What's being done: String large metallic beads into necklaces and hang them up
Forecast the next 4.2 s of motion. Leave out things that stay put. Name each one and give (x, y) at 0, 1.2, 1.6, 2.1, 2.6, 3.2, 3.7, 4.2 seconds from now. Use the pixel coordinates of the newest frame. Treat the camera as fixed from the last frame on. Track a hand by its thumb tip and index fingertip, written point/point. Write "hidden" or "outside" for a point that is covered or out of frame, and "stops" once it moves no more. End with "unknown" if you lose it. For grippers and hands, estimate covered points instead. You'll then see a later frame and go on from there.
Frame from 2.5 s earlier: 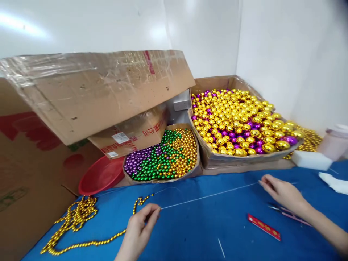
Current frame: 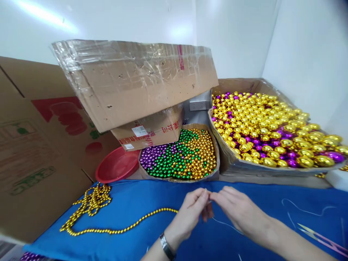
long gold bead strand: (101, 214) (106, 208) (104, 210) (107, 210) (106, 209) (103, 221) (117, 221) (126, 214)
white thread: (226, 223) (213, 231) (214, 235) (207, 230) (213, 228) (230, 219) (240, 214) (251, 224)
left hand: (210, 192)/(216, 202) (204, 210)/(204, 217) (209, 220)/(206, 229) (205, 214)/(208, 221) (205, 211)/(205, 221) (194, 221)/(192, 197) (175, 243)/(179, 245) (160, 249)/(158, 251)
right hand: (223, 205)/(210, 202) (215, 217)/(208, 209) (209, 210)/(200, 208) (210, 216)/(204, 217) (216, 198)/(211, 204) (206, 211)/(195, 210) (253, 239)/(251, 242) (251, 256)/outside

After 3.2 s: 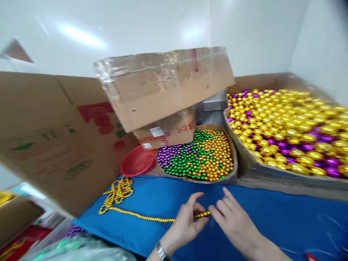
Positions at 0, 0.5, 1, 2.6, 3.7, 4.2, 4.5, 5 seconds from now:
long gold bead strand: (128, 207) (142, 208) (150, 203) (139, 204) hidden (135, 183) stops
white thread: (247, 223) (258, 221) (272, 232) (265, 235) (260, 195) (277, 196) stops
pink thread snips: outside outside outside outside outside (277, 214) (224, 196) (248, 195)
left hand: (207, 219)/(205, 196) (188, 237)/(192, 240) (174, 241)/(173, 242) (180, 208)/(182, 214) unknown
right hand: (220, 211)/(208, 209) (273, 249)/(271, 251) outside (266, 210)/(267, 214) (343, 217)/(343, 211) (280, 213)/(273, 213) (221, 200)/(222, 195) (247, 201)/(247, 195)

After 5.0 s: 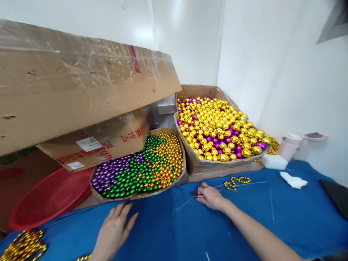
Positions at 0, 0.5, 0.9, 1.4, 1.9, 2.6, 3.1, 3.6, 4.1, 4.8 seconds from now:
white thread: (219, 187) (219, 187) (231, 185) (242, 202) (249, 234) (254, 233) (256, 234) (253, 180) (198, 197) (188, 220)
short gold bead strand: (236, 182) (236, 182) (236, 182) (235, 182) (233, 189) (237, 188) (238, 189) (244, 183) (210, 193) (207, 195)
pink thread snips: (199, 194) (208, 192) (215, 194) (260, 244) outside outside outside (311, 240) (321, 236) (315, 246)
long metal needle: (272, 205) (272, 205) (272, 205) (272, 205) (272, 205) (272, 205) (272, 205) (272, 205) (272, 205) (234, 222)
left hand: (136, 214)/(134, 205) (194, 196)/(194, 196) (215, 184)/(215, 187) (259, 215)/(261, 225) outside outside outside (253, 163)/(251, 167) (198, 182)/(196, 183) (191, 225)/(193, 229)
right hand: (199, 199)/(199, 194) (208, 196)/(208, 191) (214, 203)/(214, 196) outside/(238, 255) outside outside outside (305, 245)/(293, 228) (274, 221)/(266, 218) (258, 206)/(248, 205)

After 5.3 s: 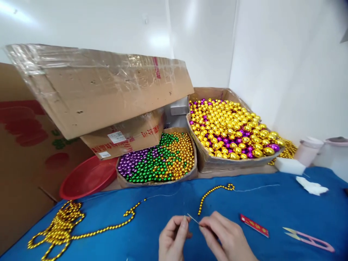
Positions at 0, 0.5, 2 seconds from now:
white thread: (193, 216) (189, 215) (196, 205)
long metal needle: (196, 221) (193, 224) (226, 236)
left hand: (188, 220)/(189, 222) (185, 221)/(186, 224) (190, 198)/(189, 203)
right hand: (205, 228)/(200, 229) (201, 230)/(196, 231) (199, 216)/(193, 215)

